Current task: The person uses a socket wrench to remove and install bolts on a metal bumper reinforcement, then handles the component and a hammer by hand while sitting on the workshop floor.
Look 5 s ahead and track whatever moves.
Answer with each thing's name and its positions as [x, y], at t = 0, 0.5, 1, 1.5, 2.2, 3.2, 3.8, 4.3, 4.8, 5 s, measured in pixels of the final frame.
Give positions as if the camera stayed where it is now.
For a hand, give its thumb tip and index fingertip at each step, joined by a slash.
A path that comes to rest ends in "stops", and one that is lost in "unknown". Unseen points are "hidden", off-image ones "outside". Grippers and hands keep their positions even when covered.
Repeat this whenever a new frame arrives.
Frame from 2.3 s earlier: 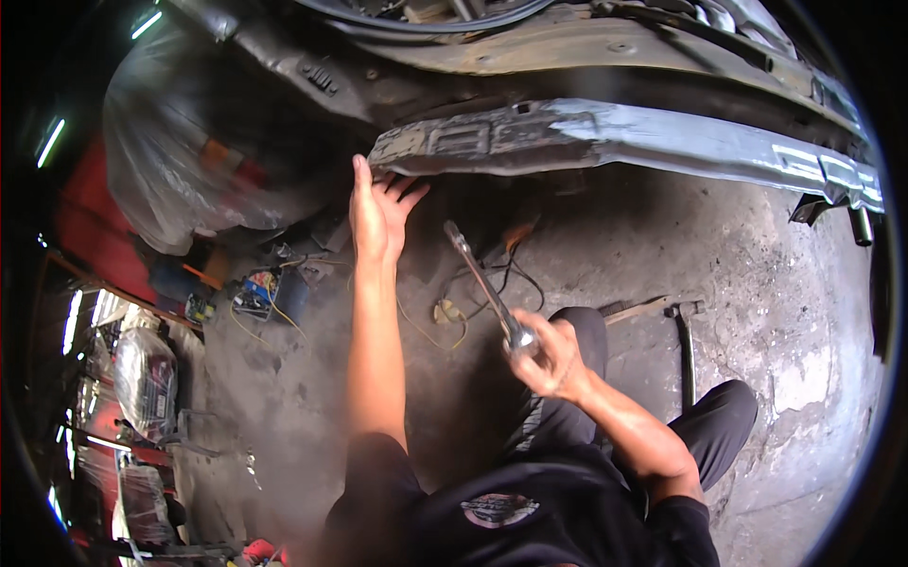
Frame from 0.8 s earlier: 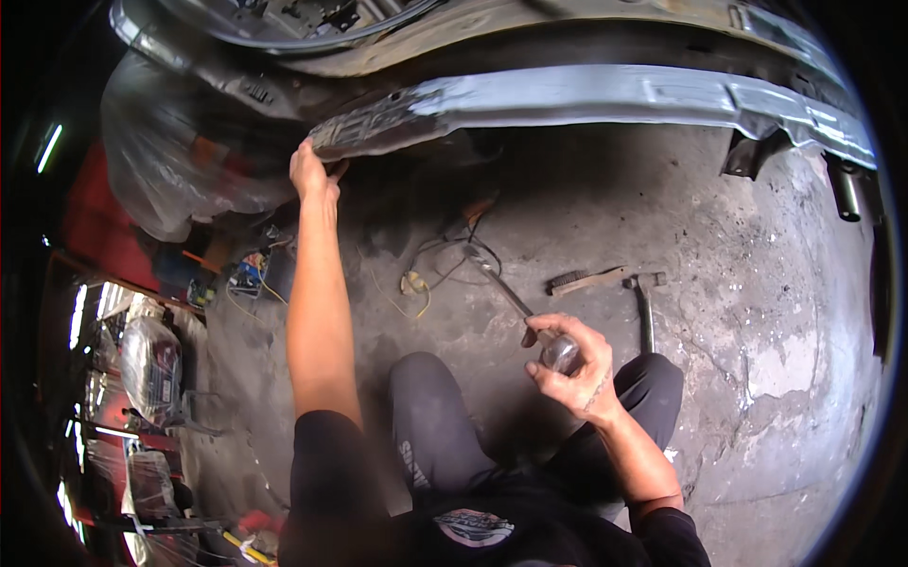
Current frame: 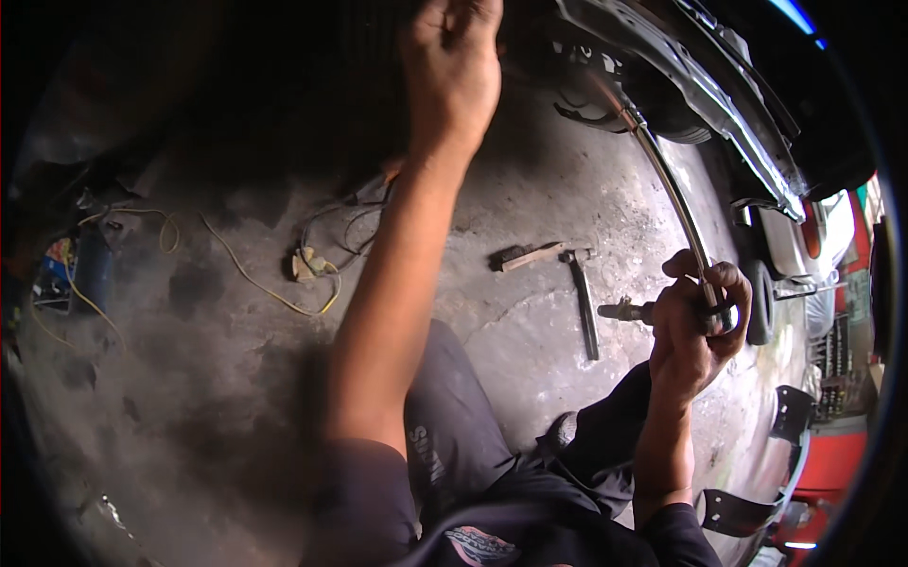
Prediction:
ratchet wrench: [655, 313] [587, 236] [584, 215] [639, 187] [682, 318] [647, 282] [675, 257] [662, 263] [649, 273] [650, 267]
chrome socket extension bar: [664, 177] [612, 113] [599, 77] [585, 46] [701, 193] [710, 191] [702, 187] [692, 193] stops
left hand: outside/[505, 5] [533, 172]/[547, 166] [536, 240]/[538, 195] [510, 192]/[526, 181] [486, 158]/[517, 146] [653, 194]/[652, 195] [682, 137]/[686, 139] [680, 138]/[679, 143] [670, 134]/[671, 144] [680, 138]/[678, 146]
right hand: [675, 305]/[708, 262] [587, 211]/[633, 167] [650, 157]/[647, 74] [685, 162]/[619, 106] [689, 305]/[712, 278] [723, 263]/[733, 241] [702, 239]/[700, 183] [678, 243]/[692, 199] [677, 243]/[681, 199] [673, 245]/[684, 203]

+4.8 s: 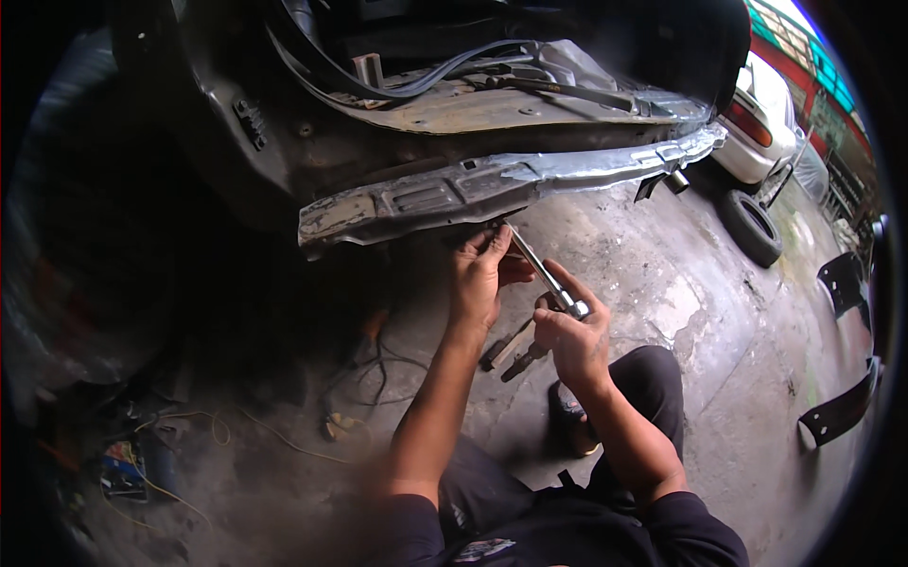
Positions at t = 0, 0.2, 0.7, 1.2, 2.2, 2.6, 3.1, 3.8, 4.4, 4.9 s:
ratchet wrench: [539, 347] [537, 342] [525, 342] [529, 343] [537, 337] [589, 303] [613, 279] [569, 311] [526, 344] [609, 287]
chrome socket extension bar: [541, 266] [544, 267] [542, 260] [541, 267] [542, 256] [530, 245] [544, 256] [538, 255] [536, 255] [530, 259]
left hand: [506, 229]/[519, 229] [513, 227]/[523, 227] [513, 223]/[523, 235] [514, 229]/[524, 233] [510, 241]/[520, 242] [533, 245]/[546, 247] [539, 244]/[546, 248] [522, 224]/[538, 233] [526, 231]/[537, 243] [513, 225]/[533, 230]
right hand: [544, 316]/[547, 268] [542, 319]/[549, 270] [551, 307]/[544, 263] [540, 320]/[545, 269] [540, 306]/[543, 252] [564, 308]/[550, 238] [611, 272]/[606, 254] [598, 316]/[546, 318] [542, 364]/[534, 337] [606, 290]/[587, 267]

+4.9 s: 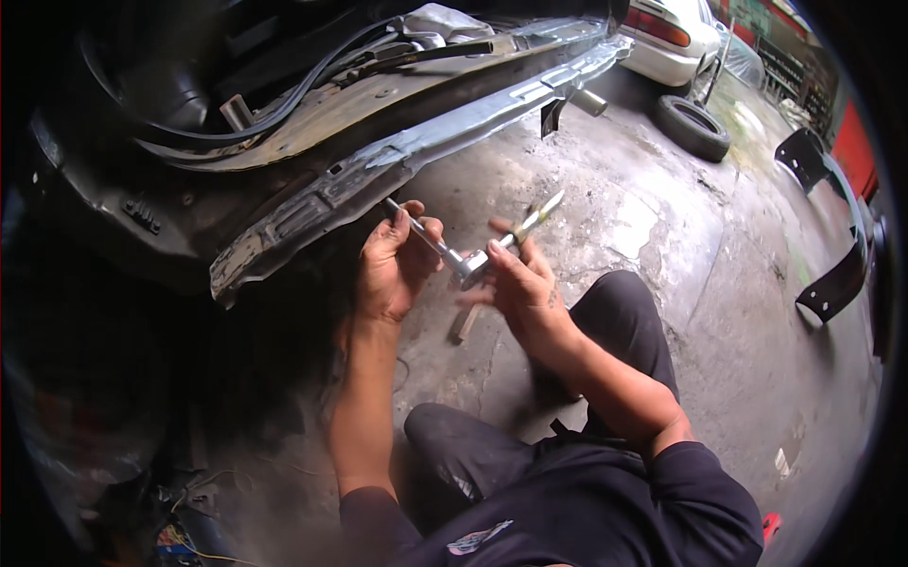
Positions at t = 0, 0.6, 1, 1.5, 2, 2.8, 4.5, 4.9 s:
ratchet wrench: [511, 238] [462, 304] [505, 248] [467, 289] [494, 269] [459, 308] [499, 303] [535, 358]
chrome socket extension bar: [426, 235] [426, 237] [427, 234] [425, 231] [431, 238] [435, 228] [443, 228] [482, 291]
left hand: [398, 209]/[420, 207] [405, 212]/[418, 217] [403, 219]/[422, 206] [403, 210]/[425, 222] [404, 219]/[425, 222] [421, 206]/[434, 218] [422, 221]/[441, 213] [423, 277]/[439, 261]
right hand: [502, 244]/[487, 225] [475, 393]/[457, 375] [495, 259]/[479, 241] [482, 302]/[437, 287] [495, 263]/[469, 262] [489, 294]/[458, 266] [482, 260]/[480, 250] [533, 313]/[522, 302]

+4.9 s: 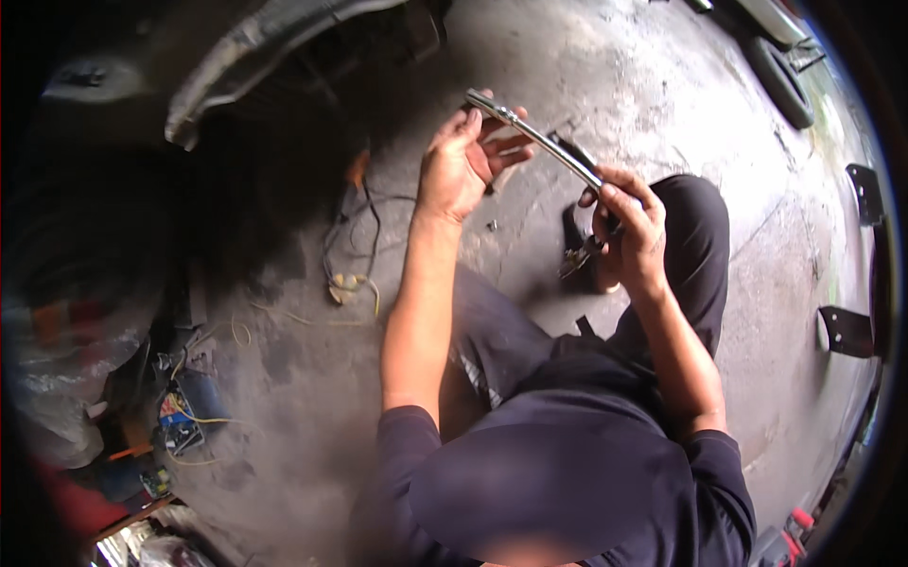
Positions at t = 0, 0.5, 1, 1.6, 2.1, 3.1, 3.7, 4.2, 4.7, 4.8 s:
ratchet wrench: [592, 244] [518, 244] [382, 244] [346, 287] [334, 292] [351, 274] [346, 275] [342, 274] [330, 273] [346, 262]
chrome socket extension bar: [542, 140] [400, 151] [287, 125] [277, 150] hidden hidden [237, 166] [225, 170] [228, 163] [217, 178]
left hand: [464, 107]/[488, 91] [374, 136]/[384, 103] [245, 101]/[265, 102] [243, 105]/[271, 116] [215, 112]/[217, 126] [207, 114]/[229, 126] [208, 123]/[225, 140] [207, 135]/[229, 140] [209, 137]/[215, 147] [196, 157]/[212, 150]
right hand: [603, 187]/[589, 169] [485, 232]/[464, 179] [339, 166]/[313, 154] [304, 185]/[283, 175] [249, 183]/[248, 215] [202, 197]/[227, 224] [230, 210]/[255, 226] [222, 206]/[255, 232] [231, 192]/[244, 225] [230, 209]/[255, 235]

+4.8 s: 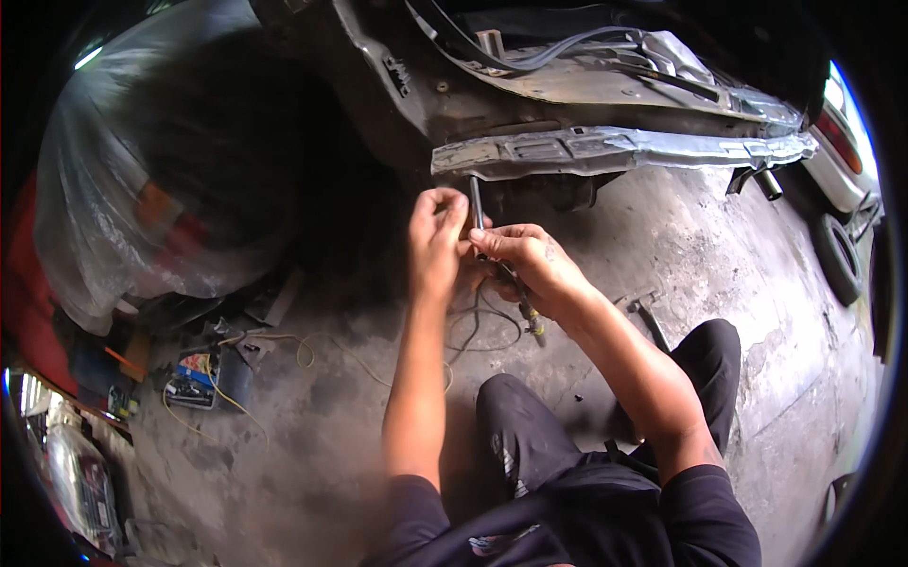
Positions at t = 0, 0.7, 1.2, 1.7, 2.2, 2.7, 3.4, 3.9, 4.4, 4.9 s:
ratchet wrench: [524, 301] [502, 284] [494, 258] [490, 263] [487, 256] [481, 270] [478, 267] [478, 259] [515, 294] [589, 330]
chrome socket extension bar: [477, 215] [471, 212] [464, 222] [452, 223] [461, 209] [450, 220] [459, 215] [454, 233] [485, 263] [539, 331]
left hand: [462, 196]/[465, 199] [478, 257]/[468, 239] [462, 240]/[456, 242] [443, 235]/[450, 242] [449, 222]/[466, 239] [450, 227]/[450, 234] [468, 226]/[466, 232] [460, 248]/[469, 250] [453, 260]/[451, 259] [509, 298]/[513, 293]
right hand: [477, 236]/[476, 260] [469, 213]/[459, 232] [456, 202]/[452, 216] [456, 196]/[440, 208] [459, 192]/[437, 204] [453, 192]/[436, 208] [451, 193]/[438, 204] [444, 208]/[430, 222] [478, 258]/[468, 271] [539, 339]/[530, 343]

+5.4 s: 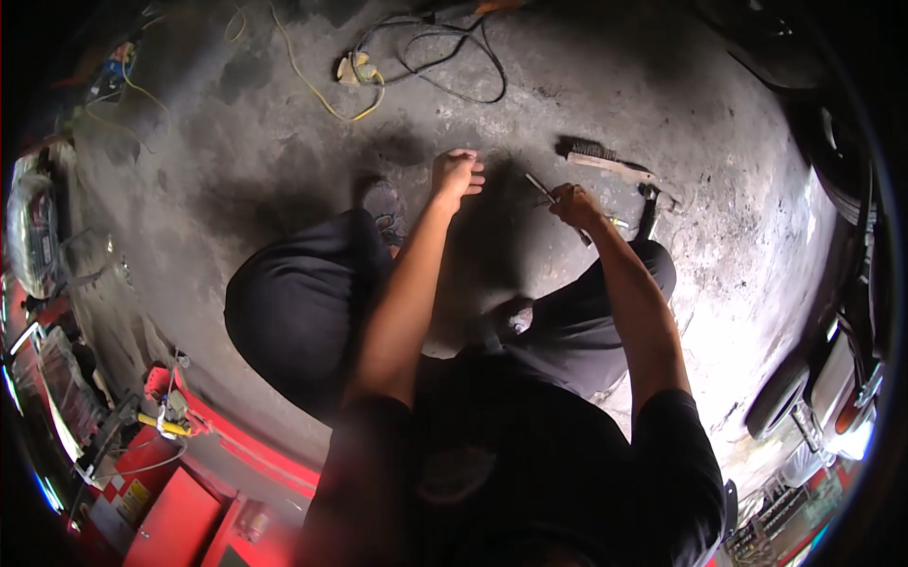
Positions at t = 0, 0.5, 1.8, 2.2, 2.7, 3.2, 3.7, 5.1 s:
ratchet wrench: [603, 217] hidden [573, 212] [562, 220] [577, 205] [548, 212] [546, 184] outside
chrome socket extension bar: [556, 206] [544, 208] [525, 190] [504, 215] [539, 171] [548, 173] [575, 160] [651, 507]
small bolt: [470, 156] hidden hidden hidden hidden [536, 143] [536, 143] hidden
right hand: [550, 204]/[554, 197] [544, 204]/[544, 204] [530, 203]/[533, 196] [513, 226]/[519, 220] [531, 178]/[538, 177] [562, 165]/[543, 165] [572, 161]/[559, 156] [614, 551]/[609, 529]

